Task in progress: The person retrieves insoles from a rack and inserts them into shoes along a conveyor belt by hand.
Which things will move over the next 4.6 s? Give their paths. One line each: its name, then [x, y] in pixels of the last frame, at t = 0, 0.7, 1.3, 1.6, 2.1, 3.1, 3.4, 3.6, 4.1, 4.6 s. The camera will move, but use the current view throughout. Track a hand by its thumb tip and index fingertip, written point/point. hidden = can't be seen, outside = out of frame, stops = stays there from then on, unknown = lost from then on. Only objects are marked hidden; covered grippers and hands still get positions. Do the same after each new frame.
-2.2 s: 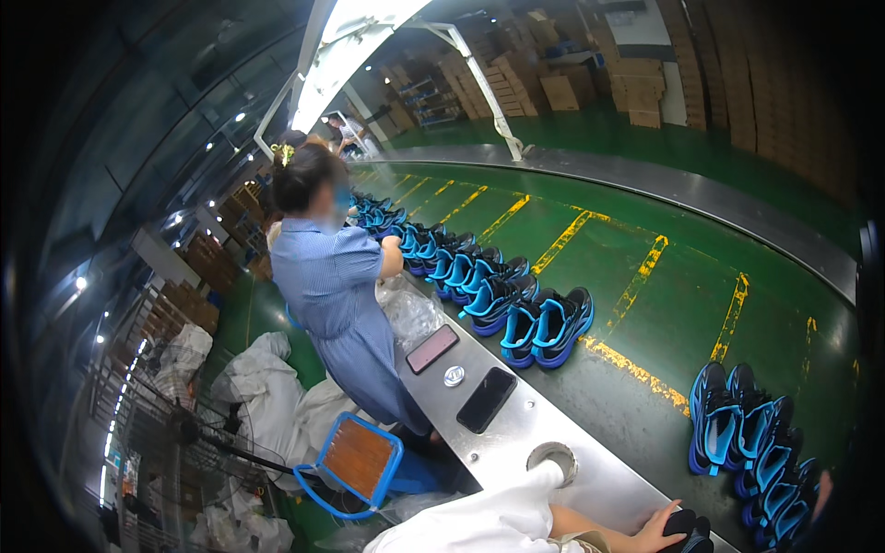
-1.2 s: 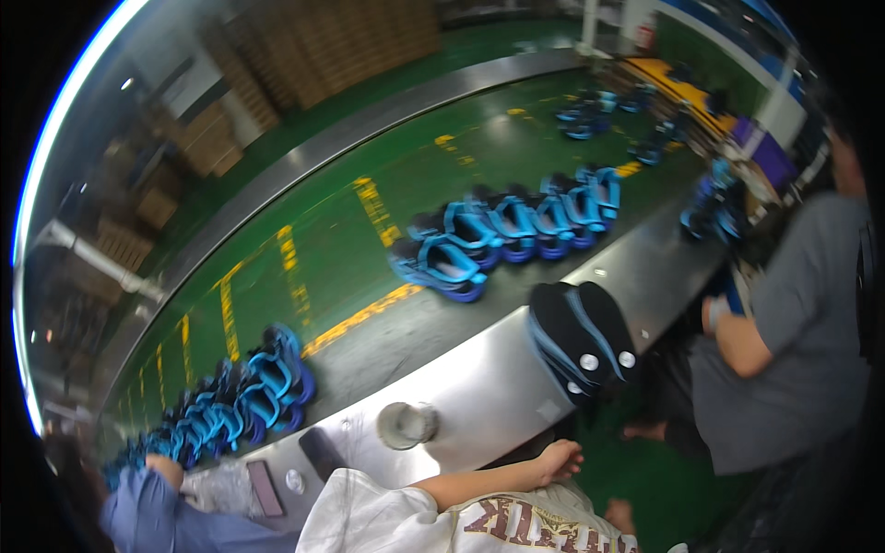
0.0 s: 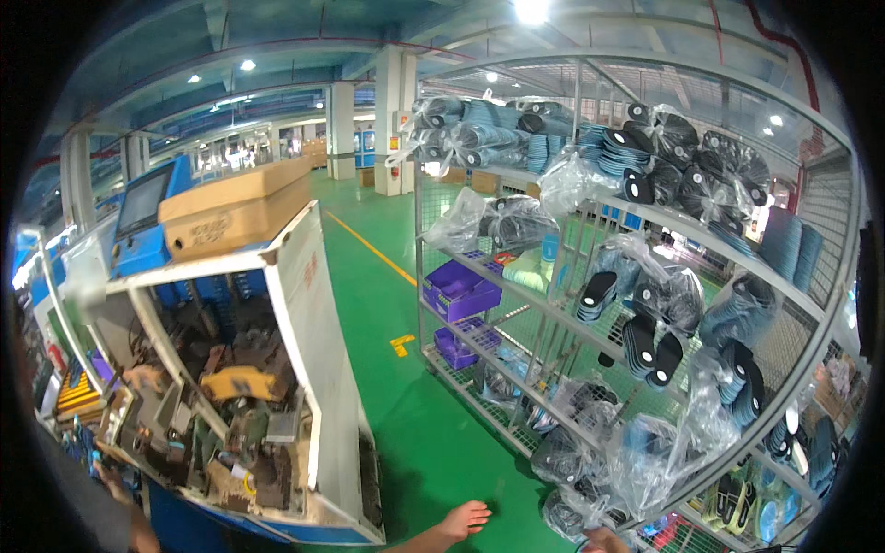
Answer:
stack of black insoles: [480, 113] [480, 113] [472, 112] [477, 110] [485, 108] [459, 100] [560, 226] [639, 370] outside hidden
stack of black insoles: [507, 119] [507, 119] [495, 110] [492, 110] [500, 110] [499, 98] [606, 266] [645, 433] outside hidden
left hand: [485, 499]/[490, 503] [437, 126]/[434, 125] [470, 90]/[470, 99] [474, 87]/[475, 98] [480, 86]/[485, 102] [457, 136]/[478, 130] [534, 265]/[562, 262] [586, 380]/[613, 394] outside unknown
right hand: [592, 517]/[585, 526] [485, 159]/[489, 151] [491, 93]/[514, 104] [486, 93]/[506, 105] [492, 93]/[507, 110] [486, 145]/[517, 116] [544, 294]/[613, 289] [586, 437]/[645, 455] outside unknown

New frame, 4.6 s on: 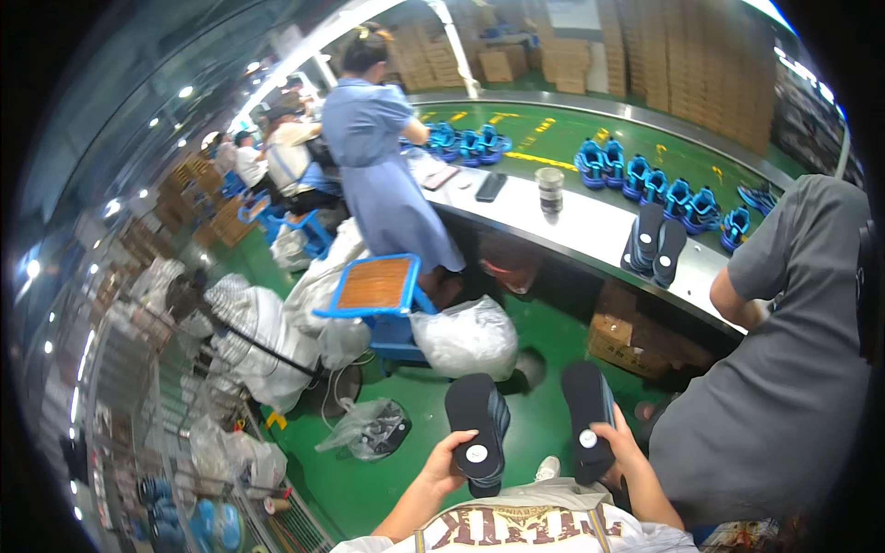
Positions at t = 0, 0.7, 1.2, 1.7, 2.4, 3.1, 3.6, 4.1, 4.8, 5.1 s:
stack of black insoles: [477, 426] [584, 207] [590, 225] [598, 189] stops
stack of black insoles: [589, 418] [625, 229] [621, 242] [666, 266] stops
black insole with blue underside: hidden [581, 191] [590, 202] [588, 165] [587, 158] [595, 166] [594, 174] [593, 171] stops
left hand: [469, 431]/[480, 432] [580, 204]/[586, 211] [595, 215]/[591, 238] [580, 148]/[579, 135] [592, 152]/[589, 155] [589, 149]/[585, 155] [590, 153]/[588, 158] [591, 155]/[590, 152] stops
right hand: [593, 416]/[603, 392] [618, 212]/[631, 215] [619, 217]/[624, 206] [599, 188]/[609, 179] [595, 170]/[597, 172] [594, 179]/[596, 183] [598, 189]/[599, 191] [585, 189]/[586, 192] [584, 181]/[586, 184] [586, 179]/[599, 191]

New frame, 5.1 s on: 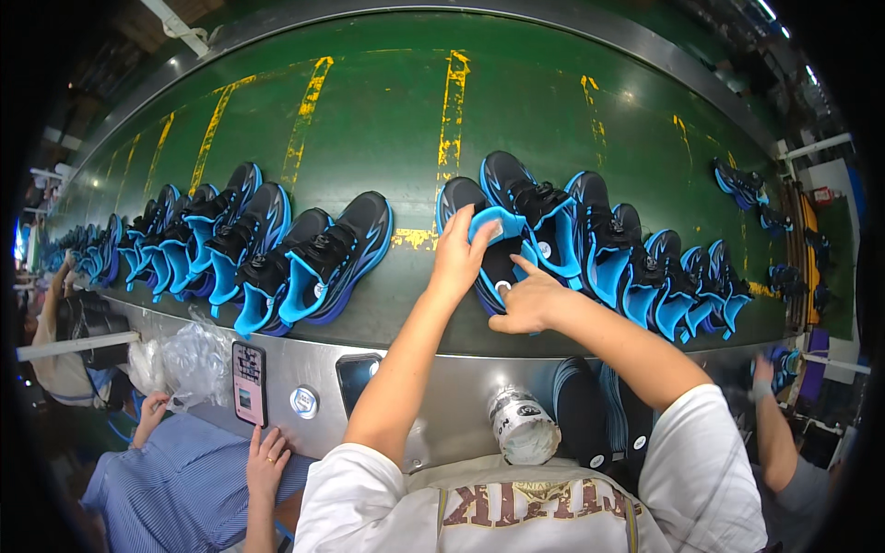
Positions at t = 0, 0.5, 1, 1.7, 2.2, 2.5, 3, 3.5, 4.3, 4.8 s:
black and blue sneaker: [532, 212] [532, 212] [527, 217] [524, 231] stops
black and blue sneaker: [595, 235] [595, 235] [595, 235] [595, 235] [573, 226] [610, 234] [597, 247] [597, 253] stops
black and blue sneaker: [631, 263] [631, 263] [631, 263] [631, 263] [629, 261] [649, 246] stops
black and blue sneaker: [665, 282] [665, 282] [665, 282] [665, 282] [661, 267] [691, 247] [684, 246] stops
black insole with blue underside: hidden hidden hidden [598, 410] [598, 410] [598, 410] [612, 403] [617, 262] [609, 264] [604, 264]
left hand: [492, 225]/[470, 202] [474, 256]/[461, 238] [535, 186]/[522, 160] [510, 206]/[500, 185] [612, 284]/[613, 275] [650, 287]/[656, 261] [612, 205]/[603, 219] [621, 225]/[605, 235] [618, 226]/[603, 238] [613, 226]/[602, 226]
right hand: [495, 318]/[516, 305] [513, 348]/[515, 333] [492, 322]/[488, 290] [556, 310]/[562, 272] [633, 315]/[640, 288] [680, 325]/[684, 295] [619, 450]/[638, 423] [630, 287]/[628, 285] [610, 280]/[610, 279] [609, 287]/[601, 275]

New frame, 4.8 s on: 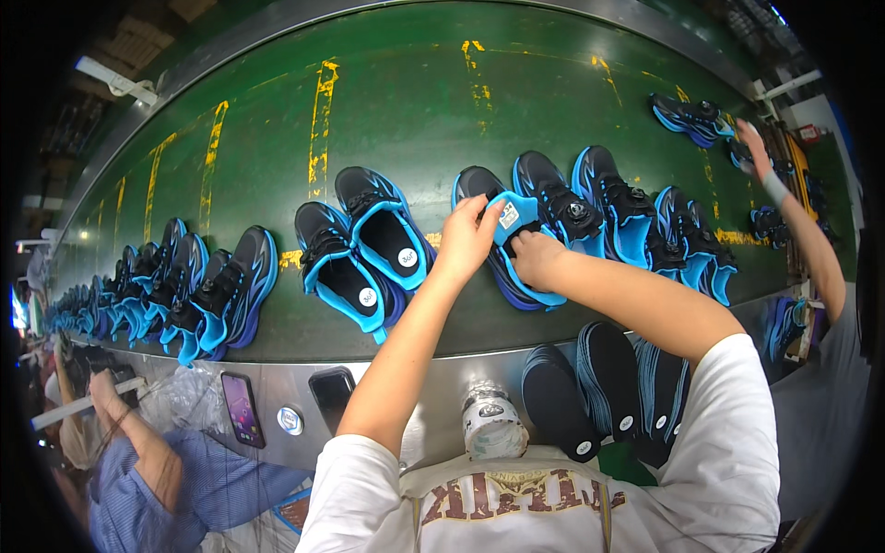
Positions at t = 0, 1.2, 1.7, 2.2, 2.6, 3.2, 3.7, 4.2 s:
black and blue sneaker: [503, 238] [482, 246] [450, 233] stops
black and blue sneaker: [560, 209] [560, 209] [560, 209] [558, 226] [558, 232] [554, 230] [550, 228] [561, 227]
black insole with blue underside: [516, 245] [499, 253] [461, 256] stops
black insole with blue underside: hidden [726, 389] [709, 377] [665, 303] [586, 243] [574, 240] [565, 234] [588, 246]
left hand: [500, 204]/[490, 206] [466, 223]/[464, 210] [503, 184]/[497, 177] [562, 177]/[542, 188] [568, 198]/[545, 210] [560, 201]/[543, 216] [552, 195]/[539, 192] [566, 224]/[559, 207]
right hand: [524, 270]/[517, 258] [615, 340]/[622, 316] [712, 407]/[721, 398] [636, 288]/[638, 292] [578, 263]/[577, 254] [563, 254]/[563, 249] [562, 262]/[559, 257] [568, 302]/[575, 282]

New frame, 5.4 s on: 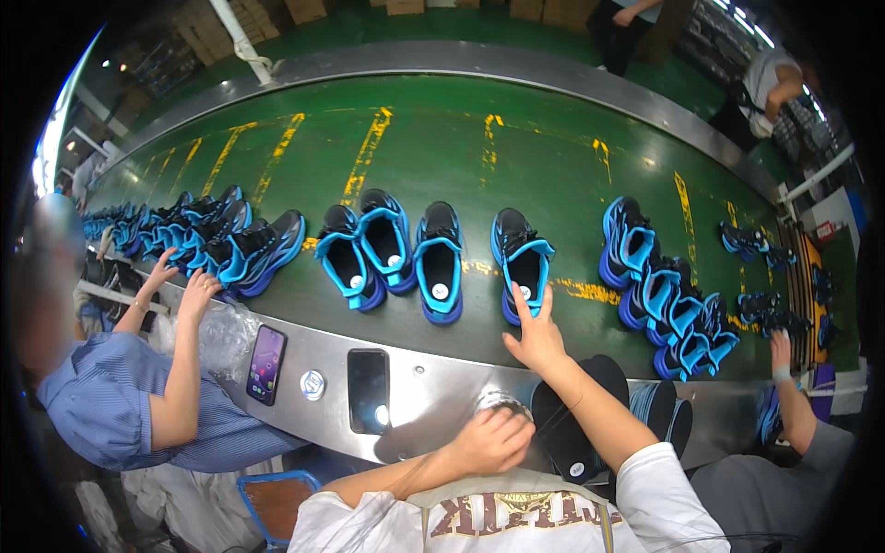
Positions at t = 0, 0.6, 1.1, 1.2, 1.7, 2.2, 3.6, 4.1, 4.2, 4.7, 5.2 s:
black and blue sneaker: [348, 257] [366, 247] [426, 252] [423, 253] [474, 261] [485, 271] [561, 170] [516, 81] stops
black and blue sneaker: [387, 241] [408, 232] [475, 260] [470, 264] [520, 260] [535, 260] [604, 167] [549, 74] stops
black and blue sneaker: [440, 261] [459, 253] [556, 179] [579, 118] [605, 92] stops
black and blue sneaker: [521, 265] [513, 253] [603, 182] [624, 122] [653, 117] stops
black insole with blue underside: [347, 265] [370, 250] [433, 267] [430, 271] [492, 273] [506, 281] hidden hidden hidden hidden hidden
black insole with blue underside: [440, 274] [462, 262] hidden hidden hidden hidden hidden hidden hidden hidden hidden
clear cup with white residue: [501, 412] [511, 414] [511, 414] [511, 414] [511, 414] [520, 424] hidden hidden hidden [475, 409] [473, 420]
left hand: [507, 425]/[512, 409] [439, 290]/[424, 278] [489, 315]/[472, 302] [486, 316]/[470, 305] [540, 316]/[537, 296] [526, 450]/[550, 421] [481, 440]/[488, 410] [500, 424]/[497, 397] [503, 424]/[499, 397] [533, 427]/[519, 396] [534, 432]/[528, 401]
right hand: [509, 335]/[518, 281] [450, 333]/[460, 285] [588, 165]/[612, 161] [606, 106]/[634, 88] [556, 317]/[536, 282] [515, 321]/[522, 296] [599, 188]/[606, 181] [537, 86]/[556, 58] [554, 94]/[565, 68] [715, 219]/[707, 201] [604, 281]/[630, 264]

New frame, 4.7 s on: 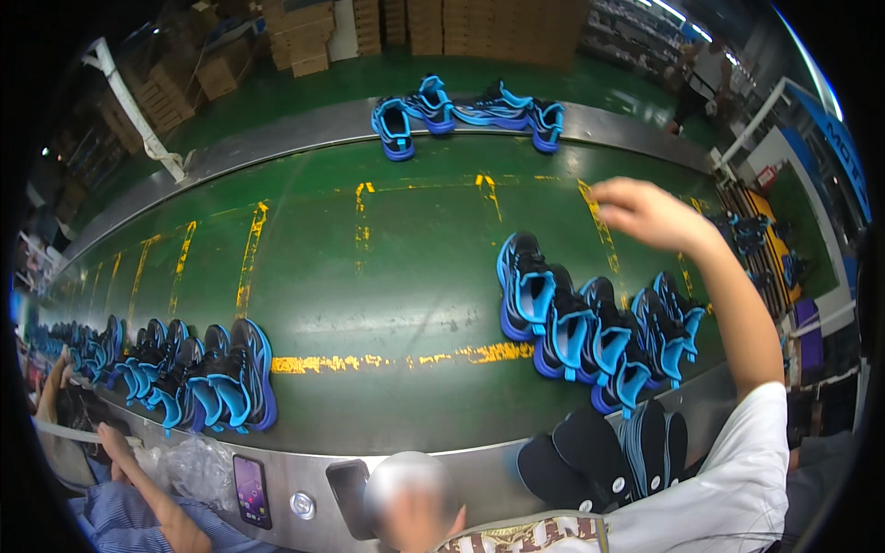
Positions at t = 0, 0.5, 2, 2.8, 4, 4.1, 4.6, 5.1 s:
black and blue sneaker: [524, 285] [519, 291] [514, 340] [495, 318] [550, 341] [535, 341] [536, 347] [532, 351]
black and blue sneaker: [561, 322] [561, 322] [561, 322] [547, 299] [567, 319] stops
black and blue sneaker: [625, 371] [625, 371] [625, 371] [628, 342] [641, 324] stops
black insole with blue underside: hidden hidden [655, 439] [655, 439] [655, 439] [655, 429] [621, 357] [533, 349]
clear cup with white residue: [408, 489] [415, 505] [521, 499] stops
left hand: [459, 505]/[431, 483] [460, 510]/[440, 488] [522, 332]/[511, 303] [546, 308]/[526, 318] [562, 348]/[562, 316] [547, 341]/[543, 307] [531, 311]/[526, 325] [539, 324]/[527, 336]
right hand: [611, 248]/[599, 226] [506, 338]/[535, 308] [617, 470]/[632, 448] [601, 334]/[609, 327] [678, 426]/[687, 412] [667, 459]/[679, 448] [651, 394]/[657, 388] [555, 370]/[553, 359]

